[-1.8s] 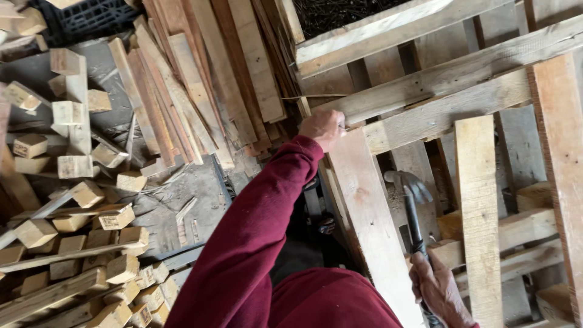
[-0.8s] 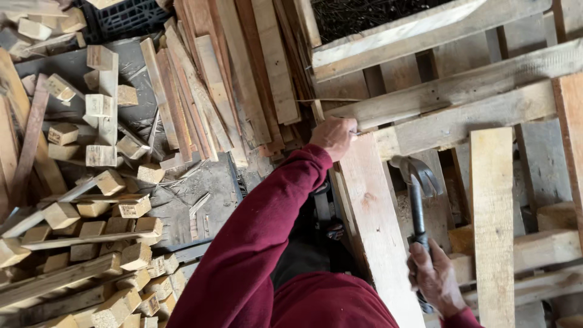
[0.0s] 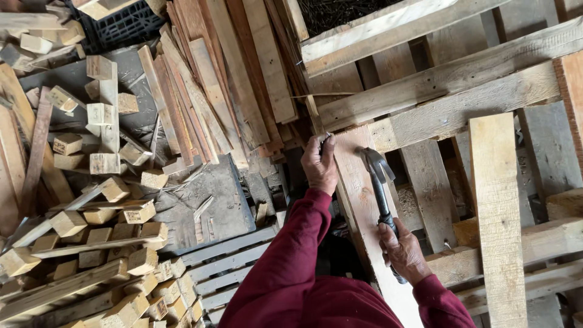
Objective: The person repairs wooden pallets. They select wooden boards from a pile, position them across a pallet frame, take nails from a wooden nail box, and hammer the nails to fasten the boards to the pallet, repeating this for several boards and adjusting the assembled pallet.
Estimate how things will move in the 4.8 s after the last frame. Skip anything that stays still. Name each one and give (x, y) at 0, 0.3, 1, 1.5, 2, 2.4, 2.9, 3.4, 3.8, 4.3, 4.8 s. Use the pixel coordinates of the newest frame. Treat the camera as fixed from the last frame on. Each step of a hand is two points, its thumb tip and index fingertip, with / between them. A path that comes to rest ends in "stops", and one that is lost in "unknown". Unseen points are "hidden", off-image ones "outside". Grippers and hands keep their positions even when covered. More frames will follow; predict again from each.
claw hammer with black grip: (383, 208) (384, 209) (388, 194) (394, 203) (384, 206) (450, 196) (496, 135) (449, 155) (388, 191) (398, 231) (380, 230)
handful of dark nails: (323, 144) (329, 150) (317, 147) (318, 146) (318, 154) hidden hidden hidden hidden hidden hidden
left hand: (332, 139)/(330, 140) (338, 143)/(336, 140) (341, 146)/(340, 144) (342, 145)/(339, 144) (325, 154)/(329, 166) (327, 161)/(326, 167) (321, 160)/(323, 155) (317, 153)/(315, 148) (323, 160)/(323, 162) (338, 145)/(338, 146) (358, 139)/(360, 134)
right hand: (381, 226)/(380, 231) (382, 227)/(381, 232) (393, 224)/(389, 226) (397, 226)/(389, 230) (386, 225)/(383, 232) (436, 242)/(412, 235) (473, 215)/(451, 211) (458, 204)/(461, 185) (386, 210)/(384, 213) (395, 261)/(389, 265) (382, 260)/(375, 266)

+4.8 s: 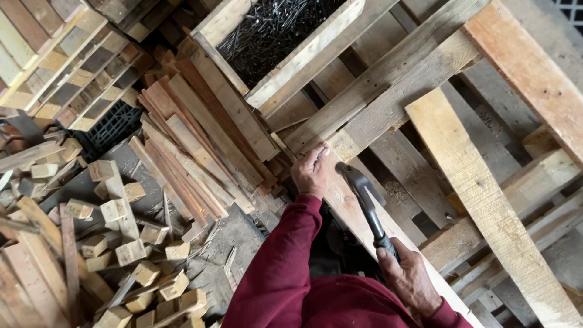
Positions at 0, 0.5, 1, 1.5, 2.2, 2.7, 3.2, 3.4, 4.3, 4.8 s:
claw hammer with black grip: (374, 223) (451, 169) (511, 199) (523, 194) (386, 214) (384, 229) (383, 229) (384, 229) (380, 225) (375, 215)
handful of dark nails: hidden hidden (290, 127) (292, 143) (295, 168) (322, 191) (328, 216) (322, 219) (306, 166) (307, 165)
left hand: (324, 150)/(324, 145) (294, 128)/(300, 130) (293, 117)/(287, 118) (287, 114)/(290, 115) (284, 150)/(291, 150) (312, 171)/(320, 173) (322, 197)/(326, 201) (317, 201)/(322, 203) (318, 164)/(319, 161) (325, 165)/(326, 159)
right hand: (384, 250)/(383, 258) (422, 215)/(402, 211) (464, 203)/(439, 203) (499, 214)/(468, 188) (385, 231)/(388, 237) (387, 245)/(389, 255) (384, 242)/(388, 255) (385, 242)/(388, 253) (381, 245)/(380, 255) (376, 242)/(374, 246)

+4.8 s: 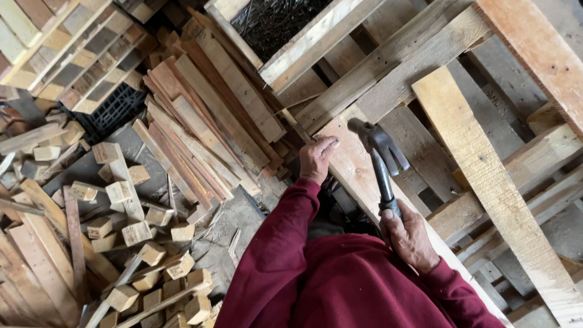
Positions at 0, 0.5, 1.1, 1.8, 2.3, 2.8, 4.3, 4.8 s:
claw hammer with black grip: (385, 187) (488, 200) (378, 181) (393, 178) (373, 234) outside outside outside
left hand: (336, 141)/(336, 135) (299, 100)/(302, 105) (299, 105)/(287, 97) (293, 108)/(289, 102) (289, 119)/(288, 111) (406, 211)/(399, 207) (411, 212)/(388, 198) (404, 226)/(376, 211)
right hand: (388, 211)/(383, 217) (425, 216)/(407, 209) (380, 194)/(377, 200) (391, 204)/(392, 212) (377, 258)/(379, 264) outside outside outside

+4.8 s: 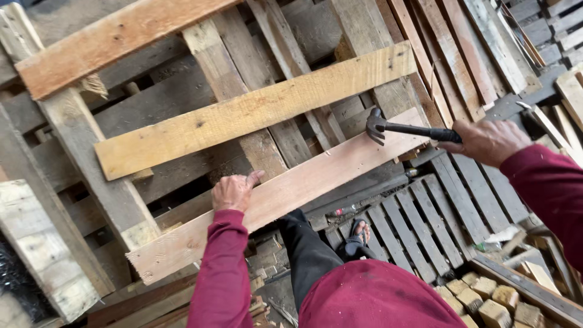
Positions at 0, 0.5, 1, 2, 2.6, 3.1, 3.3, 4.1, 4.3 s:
claw hammer with black grip: (421, 131) (366, 202) (355, 207) (391, 169) (297, 238) (333, 229) (353, 205) (350, 204) (349, 209)
handful of dark nails: hidden hidden hidden hidden (238, 178) (252, 179) (271, 180) (248, 185) (259, 184)
left hand: (262, 172)/(246, 192) (248, 165)/(240, 180) (336, 150)/(334, 147) (306, 140)/(304, 138) (242, 166)/(242, 172) (263, 171)/(263, 172) (281, 173)/(277, 170) (257, 182)/(254, 176) (276, 179)/(274, 176)
right hand: (444, 149)/(465, 142) (374, 227)/(376, 228) (364, 228)/(370, 231) (388, 194)/(393, 202) (319, 246)/(328, 229) (353, 251)/(357, 244) (357, 232)/(361, 229) (359, 229)/(364, 231) (355, 231)/(361, 235)

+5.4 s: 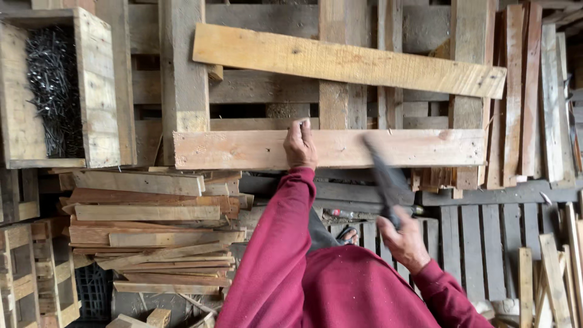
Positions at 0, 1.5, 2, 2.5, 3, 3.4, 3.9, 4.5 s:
claw hammer with black grip: (389, 196) (374, 187) (362, 176) (520, 199) (524, 197) (379, 184) (368, 173) outside
yellow wooden board: (351, 64) (351, 64) (351, 64) (351, 64) (351, 64) (351, 64) (351, 64) (347, 88)
handful of dark nails: (302, 126) (307, 135) (311, 134) (277, 117) (279, 118) hidden hidden hidden
left hand: (305, 117)/(306, 119) (324, 136)/(323, 131) (329, 139)/(329, 133) (278, 118)/(274, 107) (279, 116)/(278, 110) (290, 122)/(292, 119) (304, 103)/(305, 104) (328, 64)/(323, 65)
right hand: (382, 215)/(381, 215) (372, 212)/(375, 218) (368, 201)/(370, 209) (454, 183)/(441, 185) (466, 170)/(454, 172) (384, 210)/(390, 215) (361, 189)/(366, 192) outside

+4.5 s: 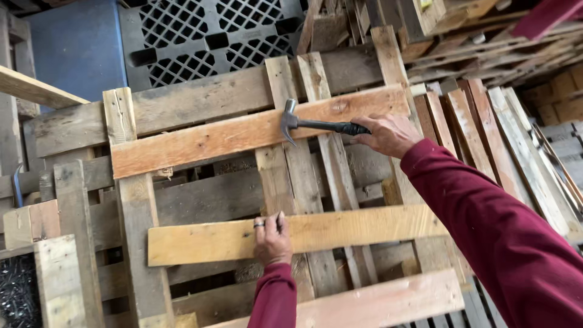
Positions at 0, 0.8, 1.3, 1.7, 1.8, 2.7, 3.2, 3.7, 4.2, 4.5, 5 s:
claw hammer with black grip: (332, 127) (319, 121) stops
yellow wooden board: (305, 233) (309, 205) (268, 172) (270, 174) (271, 175) (271, 184) (265, 179) (295, 176) stops
left hand: (282, 215)/(277, 215) (262, 198)/(260, 197) (149, 231)/(152, 226) outside (6, 290)/(2, 303) (203, 206)/(204, 204) (226, 191)/(214, 209) (443, 188)/(439, 178) (431, 197)/(428, 192) stops
right hand: (354, 141)/(352, 119) (340, 223)/(324, 186) (335, 171)/(325, 162) unknown

